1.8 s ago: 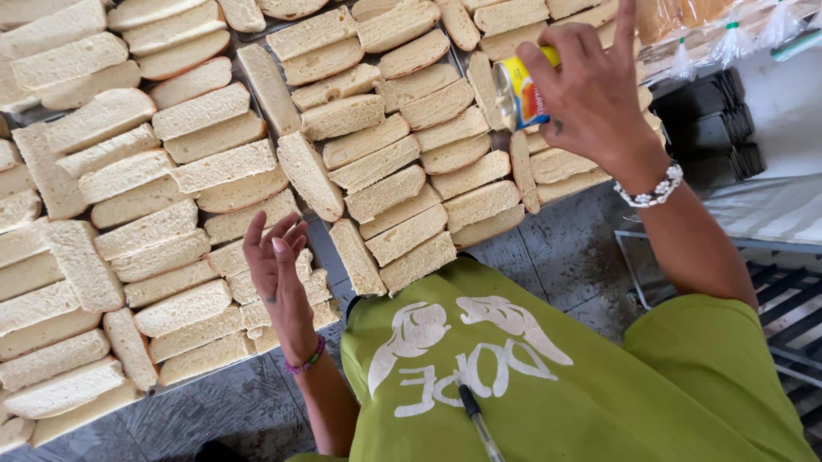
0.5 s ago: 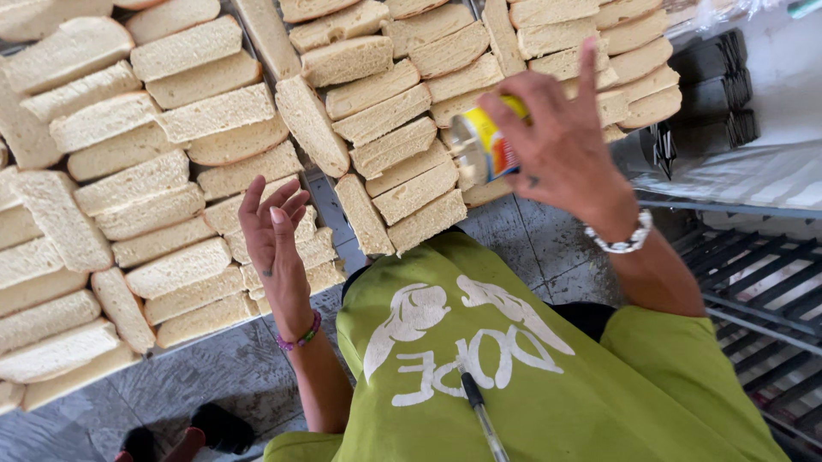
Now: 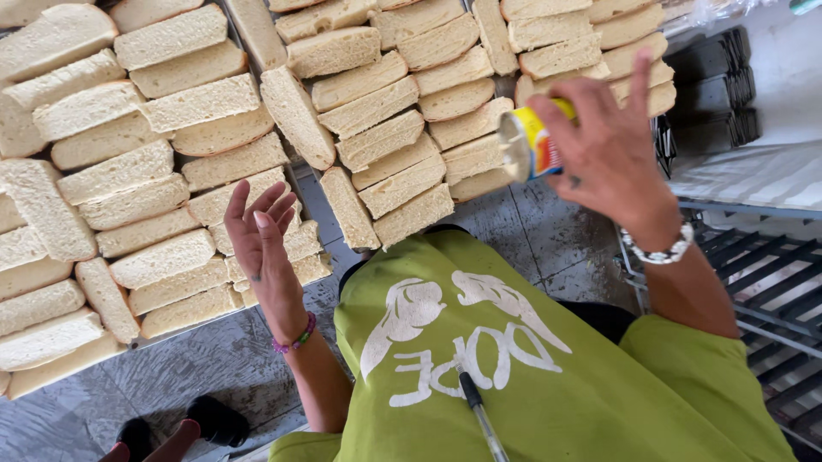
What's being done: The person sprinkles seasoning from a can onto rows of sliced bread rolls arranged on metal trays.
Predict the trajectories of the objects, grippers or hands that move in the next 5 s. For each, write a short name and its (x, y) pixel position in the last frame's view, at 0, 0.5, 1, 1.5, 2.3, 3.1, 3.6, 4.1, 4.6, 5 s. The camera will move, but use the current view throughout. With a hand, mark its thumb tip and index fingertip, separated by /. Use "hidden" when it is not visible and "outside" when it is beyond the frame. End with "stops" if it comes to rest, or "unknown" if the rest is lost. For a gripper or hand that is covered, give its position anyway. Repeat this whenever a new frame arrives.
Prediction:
yellow and blue can: (534, 140) (436, 200) (522, 151) (362, 212) outside outside outside outside outside (297, 9)
left hand: (259, 212)/(244, 183) (249, 212)/(234, 183) (213, 228)/(198, 200) (166, 248)/(150, 221) (143, 262)/(138, 233) (125, 260)/(126, 228) (130, 257)/(135, 229) (152, 219)/(154, 183) (182, 211)/(184, 174) (170, 211)/(172, 173)
right hand: (548, 174)/(535, 98) (465, 225)/(428, 166) (537, 187)/(516, 117) (398, 221)/(340, 188) (386, 2)/outside outside outside outside outside (342, 35)/outside

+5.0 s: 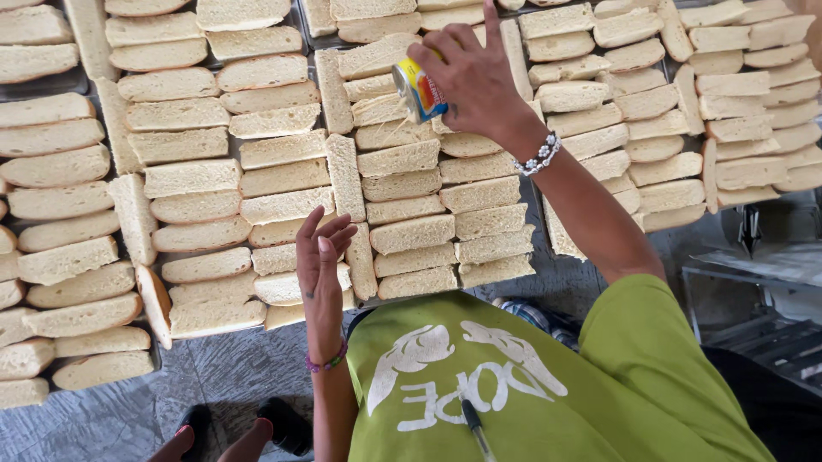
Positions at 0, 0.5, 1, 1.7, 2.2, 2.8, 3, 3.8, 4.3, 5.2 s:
yellow and blue can: (421, 87) (524, 76) (430, 118) (448, 136) (516, 121) (416, 180) (474, 169) (478, 212) (506, 209) (471, 200)
left hand: (323, 239)/(320, 209) (317, 238)/(316, 211) (322, 238)/(321, 211) (322, 236)/(322, 207) (298, 238)/(296, 212) (297, 233)/(295, 204) (303, 230)/(302, 202) (323, 228)/(325, 199) (309, 225)/(311, 196) (270, 224)/(275, 196)
right hand: (451, 106)/(419, 50) (537, 106)/(517, 46) (455, 141)/(423, 81) (471, 154)/(440, 96) (537, 153)/(513, 92) (444, 196)/(407, 147) (490, 191)/(464, 131) (495, 237)/(471, 180) (521, 235)/(501, 177) (489, 232)/(462, 171)

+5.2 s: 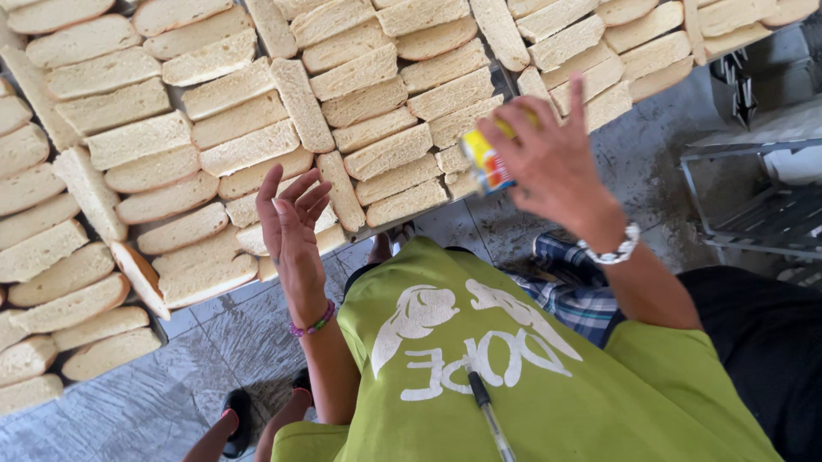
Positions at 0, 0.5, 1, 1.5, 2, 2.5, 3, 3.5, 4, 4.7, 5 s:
yellow and blue can: (492, 154) (510, 143) (420, 166) (372, 128) outside outside outside outside outside (460, 5) outside
left hand: (276, 201)/(276, 168) (256, 227)/(256, 193) (224, 266)/(219, 228) (208, 286)/(205, 246) (238, 234)/(239, 199) (332, 187)/(326, 158) (335, 201)/(325, 171) (346, 189)/(337, 158) (371, 174)/(361, 143) (376, 165)/(364, 132) (375, 165)/(365, 132)
right hand: (512, 188)/(482, 121) (527, 178)/(498, 111) (442, 181)/(402, 137) (379, 111)/(357, 110) outside outside outside outside outside (489, 31)/outside (553, 9)/outside

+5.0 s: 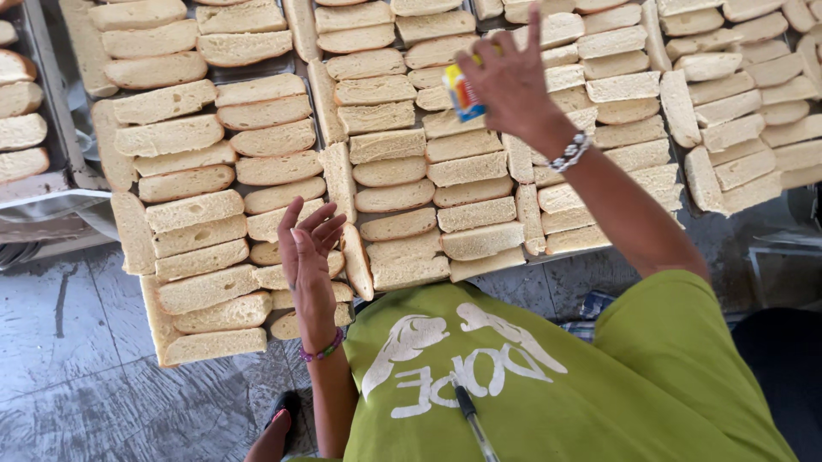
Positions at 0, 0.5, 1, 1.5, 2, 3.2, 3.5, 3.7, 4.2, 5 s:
yellow and blue can: (466, 91) (446, 111) (473, 121) (439, 139) (476, 136) (521, 151) (466, 182) (415, 211) (521, 179) (523, 194)
left hand: (295, 231)/(298, 199) (301, 226)/(306, 195) (303, 225)/(309, 195) (301, 219)/(309, 188) (292, 219)/(302, 186) (290, 215)/(301, 182) (296, 211)/(306, 178) (297, 208)/(309, 176) (294, 211)/(306, 179) (301, 213)/(310, 182)
right hand: (486, 112)/(459, 54) (470, 128)/(442, 73) (498, 142)/(468, 87) (468, 155)/(437, 103) (499, 155)/(471, 101) (542, 172)/(518, 118) (488, 200)/(460, 151) (438, 211)/(409, 180) (539, 200)/(515, 147) (539, 223)/(517, 164)

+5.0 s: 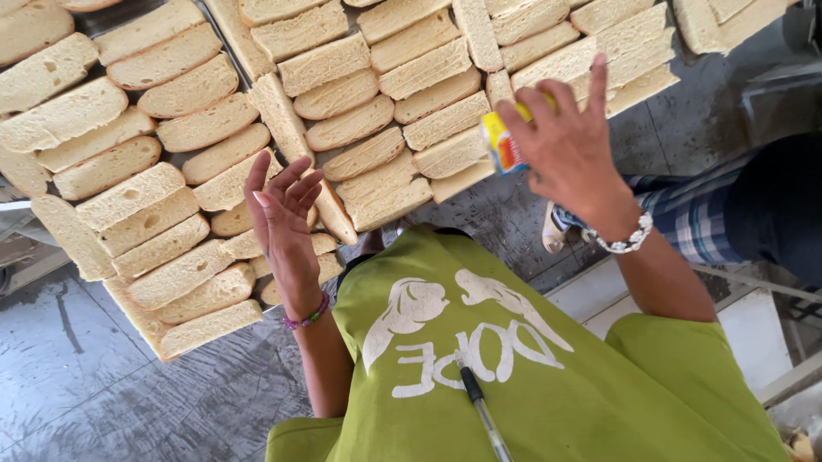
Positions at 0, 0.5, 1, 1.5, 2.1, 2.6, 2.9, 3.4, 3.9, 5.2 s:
yellow and blue can: (509, 139) (470, 152) (489, 132) (410, 174) outside outside outside outside outside outside
left hand: (257, 196)/(263, 156) (252, 202)/(260, 161) (223, 247)/(224, 204) (229, 300)/(223, 255) (261, 298)/(251, 260) (316, 252)/(304, 219) (339, 227)/(324, 193) (370, 194)/(361, 163) (381, 185)/(373, 153) (367, 174)/(359, 138)
right hand: (529, 169)/(499, 105) (500, 180)/(464, 120) (514, 160)/(475, 99) (429, 157)/(383, 149) outside outside outside outside outside outside

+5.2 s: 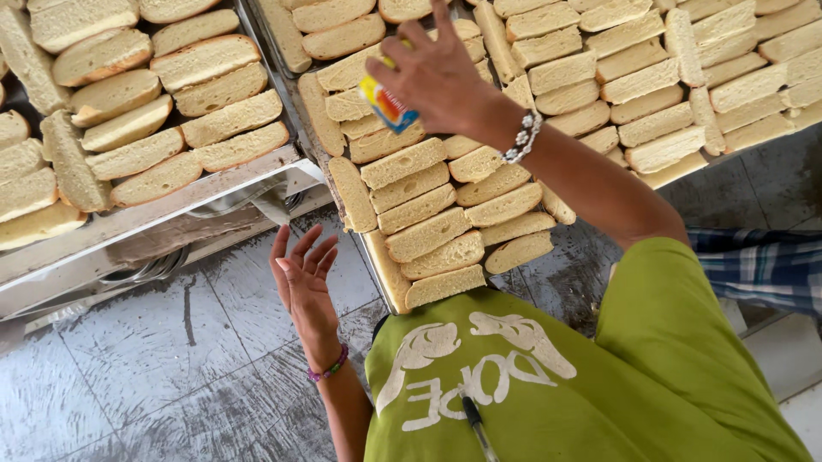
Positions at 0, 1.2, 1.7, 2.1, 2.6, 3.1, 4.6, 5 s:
yellow and blue can: (388, 100) (381, 154) (478, 128) (428, 168) (437, 173) (413, 204) (464, 183) (363, 230)
left hand: (280, 262)/(285, 228) (267, 261)/(274, 225) (277, 257)/(285, 223) (264, 257)/(271, 221) (248, 262)/(256, 226) (244, 259)/(251, 222) (211, 288)/(217, 248) (196, 310)/(203, 268)
right hand: (431, 111)/(380, 62) (418, 155)/(370, 117) (507, 153)/(470, 94) (461, 180)/(418, 135) (465, 192)/(422, 141) (447, 223)/(400, 172) (487, 211)/(450, 156) (394, 239)/(346, 203)

